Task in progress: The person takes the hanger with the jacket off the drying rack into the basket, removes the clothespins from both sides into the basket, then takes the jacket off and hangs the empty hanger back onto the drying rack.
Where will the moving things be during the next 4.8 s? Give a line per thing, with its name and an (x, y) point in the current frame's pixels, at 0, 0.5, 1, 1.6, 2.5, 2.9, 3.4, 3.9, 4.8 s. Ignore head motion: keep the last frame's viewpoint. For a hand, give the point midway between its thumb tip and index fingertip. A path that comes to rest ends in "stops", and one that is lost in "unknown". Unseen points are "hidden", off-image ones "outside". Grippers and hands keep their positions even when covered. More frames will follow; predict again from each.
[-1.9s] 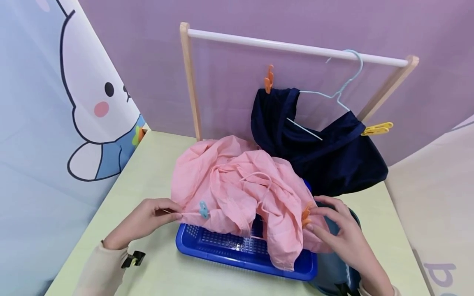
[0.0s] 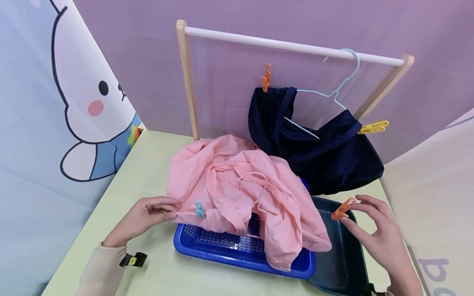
pink jacket: (243, 192) (243, 191) (243, 191) (243, 191) (249, 185) (249, 185) (250, 185) (249, 186) (243, 191)
orange clothespin: (342, 210) (335, 220) hidden hidden hidden hidden hidden hidden hidden
light blue clothespin: (200, 210) (200, 210) (200, 210) (200, 210) (200, 210) (199, 204) (199, 205) (197, 210) (294, 190)
right hand: (344, 217) (335, 225) (335, 220) (304, 215) (199, 201) (197, 206) (196, 206) (193, 213) (297, 194)

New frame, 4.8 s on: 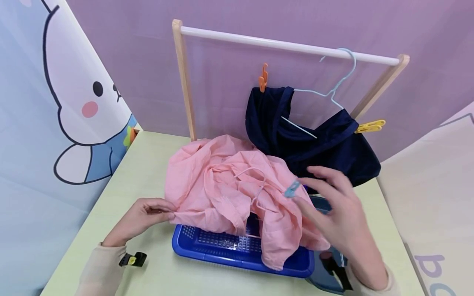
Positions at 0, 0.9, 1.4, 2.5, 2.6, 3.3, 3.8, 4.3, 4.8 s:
light blue clothespin: (292, 190) (338, 222) (337, 223) hidden hidden hidden hidden hidden hidden
left hand: (172, 214) (172, 214) (172, 214) (172, 214) (172, 214) (185, 218) (204, 215) (223, 209) (224, 204)
right hand: (296, 194) (340, 222) (341, 222) (302, 233) (301, 233) (302, 233) (302, 232) (301, 232) (293, 226)

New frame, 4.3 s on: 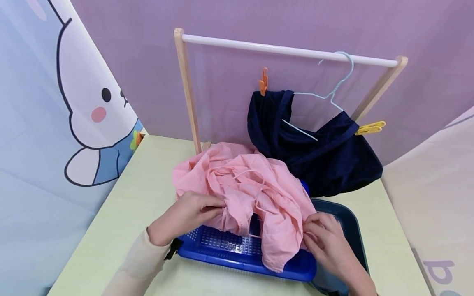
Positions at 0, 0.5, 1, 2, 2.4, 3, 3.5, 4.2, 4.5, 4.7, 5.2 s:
pink jacket: (246, 196) (245, 195) (244, 195) (249, 188) (248, 189) (243, 188) (238, 189) (241, 192) (241, 192) (241, 191) (236, 190)
pink hanger: (257, 201) (256, 199) (254, 198) (230, 192) (218, 186) (220, 182) (222, 182) (224, 184) (228, 184) (232, 186) (246, 198)
left hand: (223, 210) (225, 206) (221, 204) (198, 196) (190, 194) (191, 194) (193, 195) (195, 195) (198, 196) (202, 197) (214, 204)
right hand: (301, 235) (293, 229) (288, 223) (322, 223) (319, 223) (305, 223) (282, 226) (316, 216) (302, 203) (267, 201) (249, 201)

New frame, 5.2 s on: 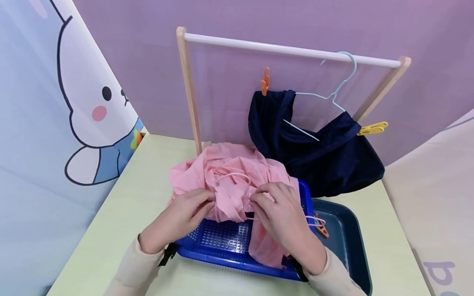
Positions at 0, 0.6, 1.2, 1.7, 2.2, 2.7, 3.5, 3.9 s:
pink jacket: (237, 190) (238, 192) (239, 196) (240, 197) stops
pink hanger: (247, 198) (277, 196) (317, 198) (332, 196) (336, 177) (308, 142) (274, 85) (271, 70)
left hand: (215, 204) (213, 208) (206, 206) (183, 211) (173, 222) (178, 232) stops
right hand: (250, 202) (280, 200) (324, 202) (342, 200) (341, 185) (313, 148) (277, 89) (276, 72)

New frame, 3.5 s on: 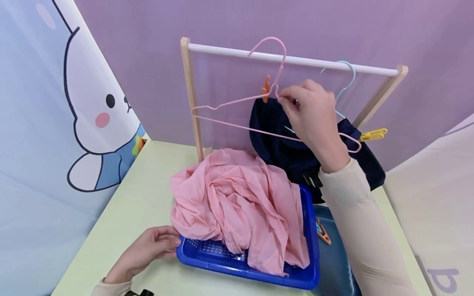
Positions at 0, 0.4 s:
pink hanger: (275, 93) (272, 79)
right hand: (278, 97) (277, 81)

